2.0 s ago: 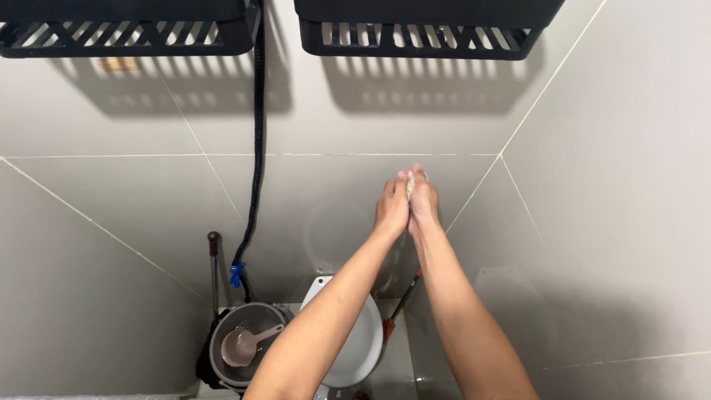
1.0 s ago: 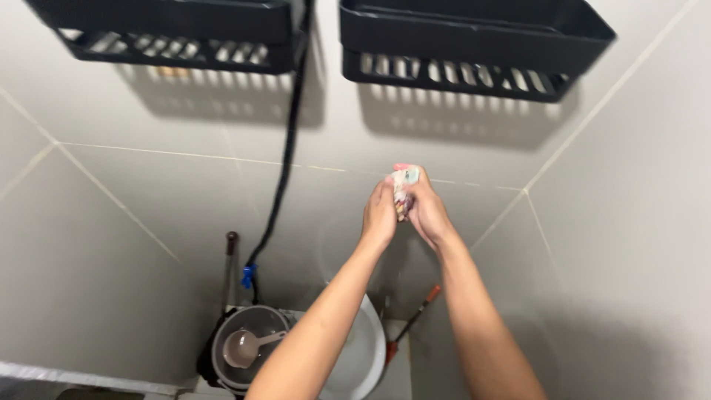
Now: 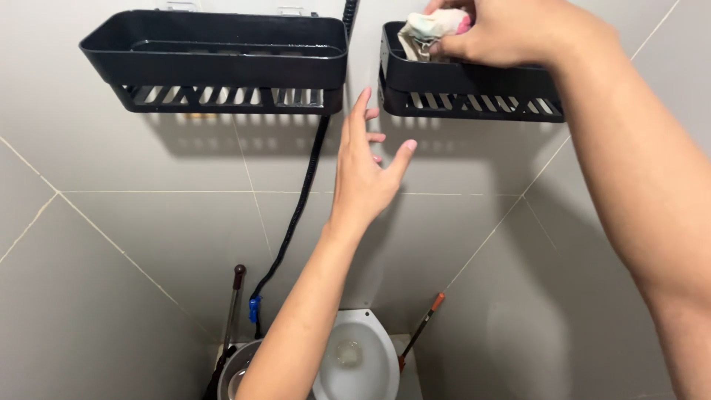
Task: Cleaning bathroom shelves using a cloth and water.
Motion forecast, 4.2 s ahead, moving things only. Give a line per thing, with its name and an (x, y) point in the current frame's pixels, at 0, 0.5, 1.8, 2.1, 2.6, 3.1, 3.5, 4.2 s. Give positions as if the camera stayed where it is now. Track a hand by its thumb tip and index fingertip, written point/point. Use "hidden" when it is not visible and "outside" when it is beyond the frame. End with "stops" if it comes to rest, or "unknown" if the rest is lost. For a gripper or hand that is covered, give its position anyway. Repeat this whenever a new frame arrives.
white cloth with colorful print: (431, 32) (427, 36) (418, 55) (424, 60) (426, 55) (418, 59) (423, 63) (458, 73)
left hand: (410, 144)/(364, 88) (419, 137)/(367, 64) (434, 118)/(395, 36) (435, 119)/(396, 35) (439, 118)/(390, 30) (442, 120)/(393, 28) (444, 123)/(396, 31) (447, 124)/(399, 33)
right hand: (435, 49)/(431, 14) (425, 56)/(428, 30) (428, 64)/(418, 47) (454, 69)/(424, 56) (452, 67)/(441, 47) (436, 73)/(423, 65) (451, 71)/(436, 67) (483, 88)/(470, 83)

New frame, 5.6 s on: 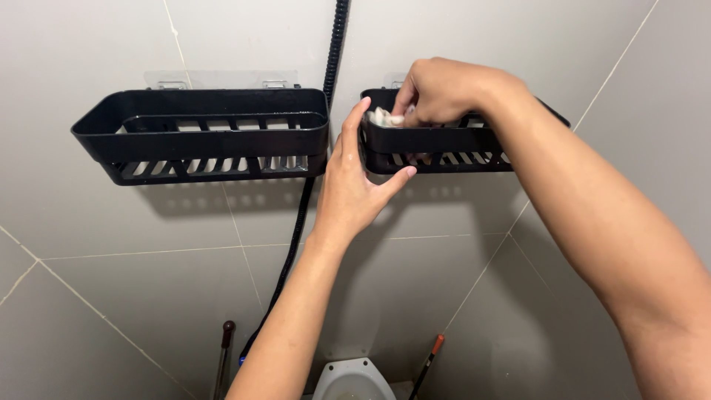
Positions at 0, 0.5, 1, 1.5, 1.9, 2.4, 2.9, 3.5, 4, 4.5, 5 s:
white cloth with colorful print: (388, 118) (438, 113) (450, 129) (466, 115) (469, 124) (470, 127) (465, 124) (476, 131) (426, 123) (383, 118) (398, 115)
left hand: (413, 171)/(362, 96) (413, 173)/(362, 96) (413, 172)/(362, 97) (414, 172)/(363, 97) (411, 168)/(362, 95) (407, 159)/(360, 93) (395, 157)/(361, 94) (396, 157)/(361, 93) (414, 162)/(351, 90) (421, 175)/(354, 91) (421, 173)/(357, 90)
right hand: (409, 133)/(401, 128) (452, 116)/(445, 106) (469, 138)/(459, 142) (485, 122)/(482, 111) (493, 133)/(485, 129) (493, 133)/(483, 131) (494, 131)/(481, 126) (501, 130)/(490, 132) (443, 129)/(438, 119) (398, 131)/(392, 117) (414, 117)/(410, 99)

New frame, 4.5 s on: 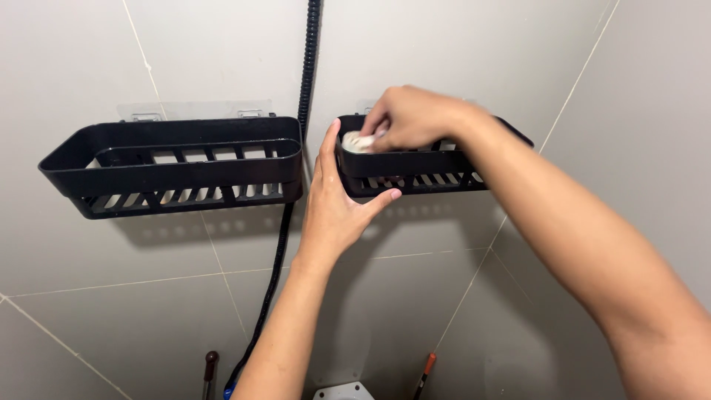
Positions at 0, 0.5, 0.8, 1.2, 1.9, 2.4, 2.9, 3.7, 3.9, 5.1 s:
white cloth with colorful print: (361, 141) (376, 138) (445, 142) (423, 139) (392, 136) (359, 126) (402, 127) (357, 129) stops
left hand: (399, 195)/(330, 118) (399, 193)/(333, 116) (400, 192)/(335, 116) (398, 191)/(332, 114) (394, 185)/(332, 114) (396, 179)/(334, 112) (395, 176)/(333, 109) (393, 171)/(332, 110) stops
right hand: (376, 152)/(370, 140) (391, 139)/(387, 122) (464, 147)/(458, 141) (444, 146)/(434, 145) (406, 142)/(397, 149) (377, 129)/(370, 121) (416, 131)/(416, 121) (374, 131)/(373, 119) (371, 125)/(370, 112) (365, 142)/(360, 140)

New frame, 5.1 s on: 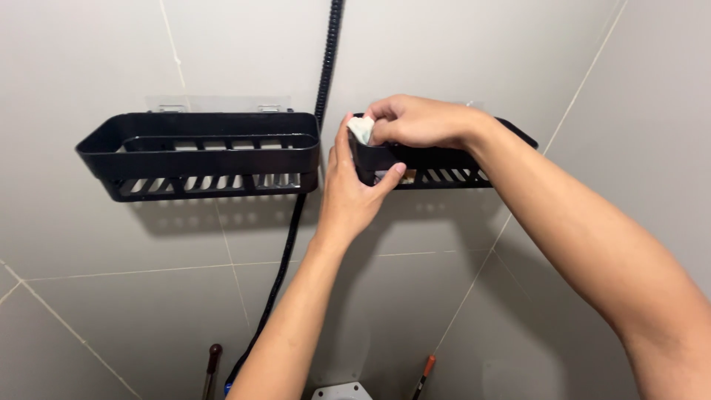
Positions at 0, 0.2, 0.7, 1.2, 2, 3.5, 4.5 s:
white cloth with colorful print: (362, 129) (366, 129) (442, 132) (487, 121) (428, 138) (584, 142) (518, 128)
right hand: (374, 142)/(369, 140) (381, 137)/(372, 139) (462, 133)/(447, 142) (514, 104)/(499, 101) (452, 144)/(449, 141) (605, 153)/(603, 148) (520, 153)/(515, 139)

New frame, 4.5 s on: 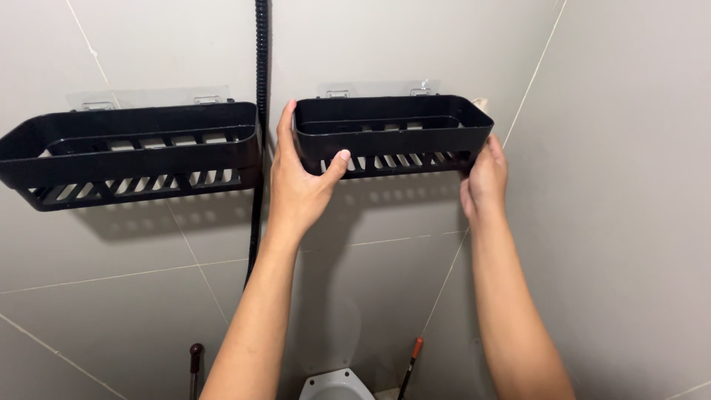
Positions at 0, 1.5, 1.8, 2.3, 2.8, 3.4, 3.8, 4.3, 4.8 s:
white cloth with colorful print: (481, 107) (482, 110) (495, 138) (375, 169) (420, 138) (463, 148) (317, 161) (288, 150) (284, 120)
left hand: (345, 155)/(289, 98) (344, 156)/(287, 98) (344, 156)/(286, 97) (348, 157)/(284, 97) (339, 190)/(291, 130) (330, 201)/(307, 146) (309, 218)/(291, 169) (320, 209)/(285, 165) (296, 166)/(292, 138)
right hand: (484, 133)/(480, 119) (489, 127)/(474, 124) (486, 157)/(484, 149) (377, 188)/(385, 172) (426, 165)/(428, 142) (455, 168)/(464, 147) (330, 184)/(316, 158) (297, 191)/(294, 154) (385, 176)/(398, 133)

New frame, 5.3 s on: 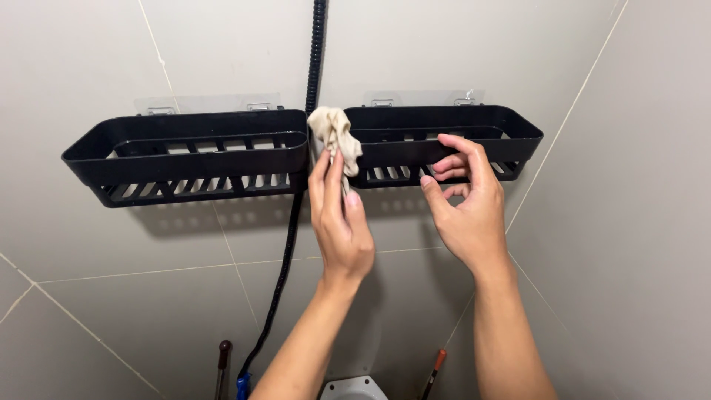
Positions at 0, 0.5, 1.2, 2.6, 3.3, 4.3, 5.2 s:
white cloth with colorful print: (334, 139) (329, 113) (397, 198) (408, 231) (376, 220) (325, 146) (403, 185)
left hand: (348, 191)/(338, 151) (336, 152)/(334, 127) (370, 232)/(374, 205) (378, 212)/(323, 182) (371, 251)/(362, 209) (328, 166)/(326, 139) (400, 200)/(406, 172)
right hand: (424, 179)/(441, 139) (422, 180)/(439, 139) (442, 207)/(443, 195) (422, 211)/(400, 206) (382, 226)/(391, 201) (424, 186)/(442, 132) (430, 190)/(444, 132)

